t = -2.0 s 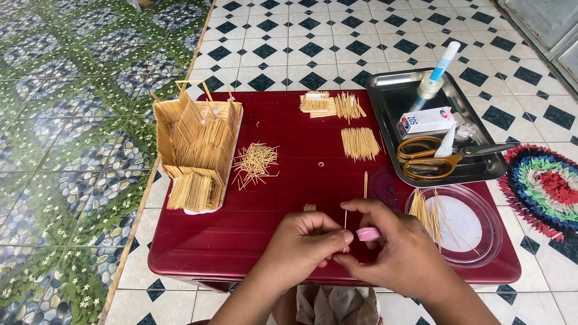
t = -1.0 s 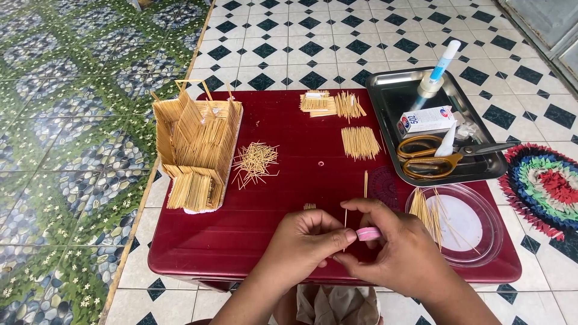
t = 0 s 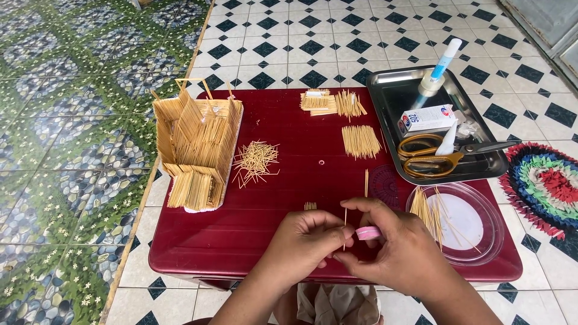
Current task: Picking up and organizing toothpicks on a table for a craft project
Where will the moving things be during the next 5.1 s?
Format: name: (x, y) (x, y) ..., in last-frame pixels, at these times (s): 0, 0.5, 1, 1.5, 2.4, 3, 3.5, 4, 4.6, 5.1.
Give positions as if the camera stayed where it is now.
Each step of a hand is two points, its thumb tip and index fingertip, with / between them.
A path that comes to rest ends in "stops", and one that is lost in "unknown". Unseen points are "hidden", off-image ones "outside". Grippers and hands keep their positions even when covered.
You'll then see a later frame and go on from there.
pink sanding file: (368, 233) (368, 233) (368, 233) (368, 233) (368, 233) (367, 234) (368, 233) (367, 233) (373, 230) (446, 188)
wooden toothpick: (345, 228) (344, 229) (344, 228) (345, 228) (345, 228) (344, 229) (344, 229) (344, 228) (342, 226) (353, 184)
left hand: (348, 229)/(354, 235) (348, 229)/(354, 234) (349, 231)/(349, 236) (351, 231)/(347, 237) (349, 229)/(349, 234) (347, 229)/(351, 233) (348, 229)/(351, 233) (347, 227)/(352, 234) (345, 225)/(349, 230) (356, 191)/(359, 199)
right hand: (343, 258)/(344, 205) (339, 260)/(344, 206) (342, 258)/(344, 207) (342, 258)/(344, 205) (341, 258)/(343, 206) (341, 259)/(343, 206) (340, 259)/(343, 205) (340, 260)/(344, 205) (345, 258)/(350, 198) (423, 185)/(430, 166)

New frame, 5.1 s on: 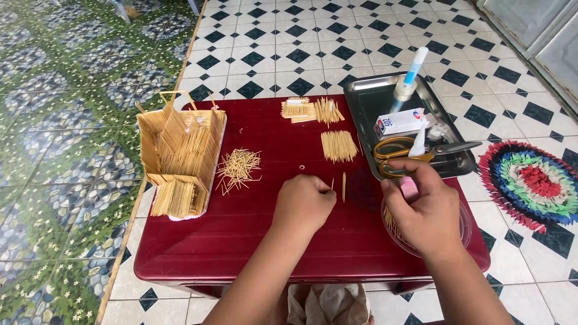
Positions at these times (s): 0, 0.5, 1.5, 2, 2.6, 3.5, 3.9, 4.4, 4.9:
pink sanding file: (408, 187) (414, 185) outside outside outside (457, 261) (449, 261) (437, 240) (425, 220)
left hand: (330, 193)/(333, 201) (342, 185)/(343, 201) outside outside outside outside/(176, 249) outside/(142, 255) outside/(168, 242) (220, 292)/(184, 201)
right hand: (388, 185)/(394, 167) (395, 183)/(399, 166) outside outside outside (461, 277)/(454, 236) (458, 285)/(444, 237) (443, 261)/(431, 217) (425, 225)/(411, 186)

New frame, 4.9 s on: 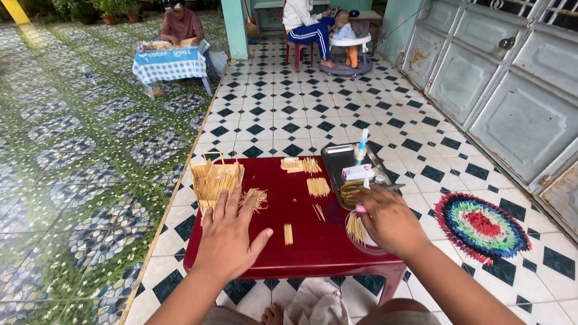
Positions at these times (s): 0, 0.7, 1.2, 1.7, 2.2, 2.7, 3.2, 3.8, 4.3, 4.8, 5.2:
pink sanding file: (361, 209) (373, 206) (402, 211) (393, 225) (388, 232) (388, 232) (389, 230) (369, 199) (383, 178) (379, 183) (386, 183)
left hand: (272, 225)/(255, 192) (268, 232)/(244, 193) (216, 219)/(228, 218) (213, 225)/(222, 234) (217, 244)/(233, 240) (218, 240)/(211, 267) (216, 240)/(211, 263) (239, 194)/(236, 214) (252, 198)/(253, 211) (263, 194)/(264, 207) (264, 198)/(265, 207)
right hand: (360, 210)/(355, 194) (372, 209)/(365, 186) (390, 211)/(383, 213) (397, 211)/(393, 219) (392, 219)/(382, 221) (391, 217)/(380, 219) (393, 215)/(382, 217) (370, 189)/(363, 194) (375, 185)/(371, 186) (370, 184)/(366, 188) (375, 184)/(369, 181)

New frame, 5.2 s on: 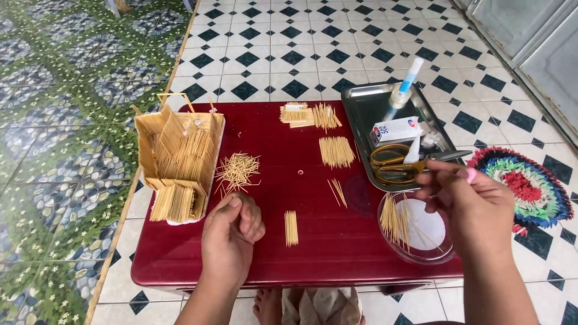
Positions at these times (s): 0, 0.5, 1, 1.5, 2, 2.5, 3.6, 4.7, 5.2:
pink sanding file: (466, 174) (423, 212) (409, 209) (410, 210) (411, 208) (358, 219) (322, 233) (323, 215) (336, 202)
wooden toothpick: hidden hidden hidden hidden hidden (335, 235) (316, 231) (316, 240) (317, 239)
left hand: (241, 203)/(244, 222) (250, 205)/(253, 222) (260, 205)/(263, 222) (262, 207)/(265, 222) (264, 207)/(267, 222) (324, 242)/(327, 229) (321, 240)/(318, 238) (318, 245)/(323, 246) (318, 244)/(322, 245)
right hand: (443, 174)/(429, 167) (397, 217)/(414, 221) (395, 219)/(407, 229) (394, 218)/(409, 228) (398, 217)/(415, 228) (334, 225)/(339, 234) (326, 233)/(327, 248) (327, 218)/(326, 234) (336, 208)/(336, 222)

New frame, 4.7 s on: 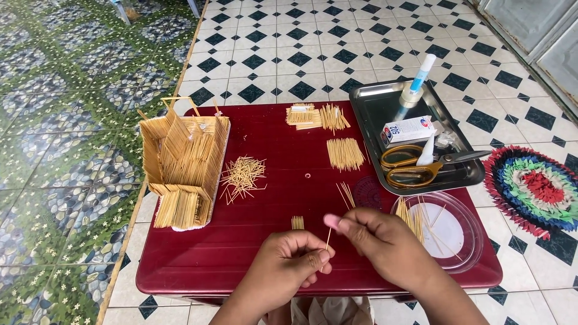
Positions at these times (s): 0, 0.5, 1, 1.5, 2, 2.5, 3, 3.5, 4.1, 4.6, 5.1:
pink sanding file: (333, 221) (347, 208) (345, 239) (341, 237) (335, 244) (346, 217) (343, 228) (364, 229) (353, 242) stops
wooden toothpick: (326, 248) (327, 247) (307, 238) (311, 231) (328, 246) (326, 246) (323, 247) (320, 242) (327, 245) stops
left hand: (329, 254)/(334, 255) (329, 253)/(333, 254) (318, 239)/(318, 244) (315, 238)/(317, 237) (332, 254)/(330, 257) (328, 250)/(330, 257) (325, 249)/(331, 255) (324, 244)/(327, 248) (329, 245)/(334, 248) (328, 246)/(330, 251) (332, 247)/(331, 254)
right hand: (338, 225)/(337, 242) (348, 214)/(348, 229) (346, 249)/(326, 234) (340, 249)/(329, 248) (337, 245)/(339, 261) (339, 227)/(345, 245) (342, 233)/(348, 251) (349, 245)/(343, 226) (324, 275)/(324, 219) (329, 276)/(322, 223) (327, 277)/(321, 224)

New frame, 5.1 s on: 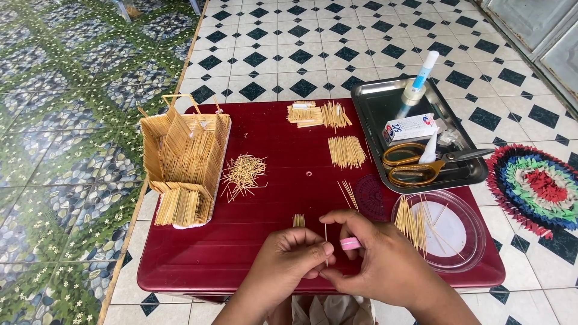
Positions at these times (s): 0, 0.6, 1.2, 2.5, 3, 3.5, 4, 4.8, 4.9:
pink sanding file: (350, 243) (350, 243) (349, 241) (428, 215) (426, 213) (362, 229) (339, 238) (343, 225) (335, 242)
left hand: (331, 245)/(330, 252) (332, 247)/(335, 252) (319, 242)/(324, 249) (293, 231)/(299, 219) (295, 229)/(302, 221) (341, 253)/(342, 247) (333, 250)/(330, 250) (328, 247)/(333, 253) (326, 246)/(334, 253)
right hand: (326, 275)/(321, 222) (327, 276)/(321, 222) (325, 276)/(322, 215) (407, 222)/(426, 228) (415, 220)/(426, 229) (338, 234)/(342, 246) (343, 247)/(331, 246) (347, 230)/(344, 244) (339, 241)/(339, 256)

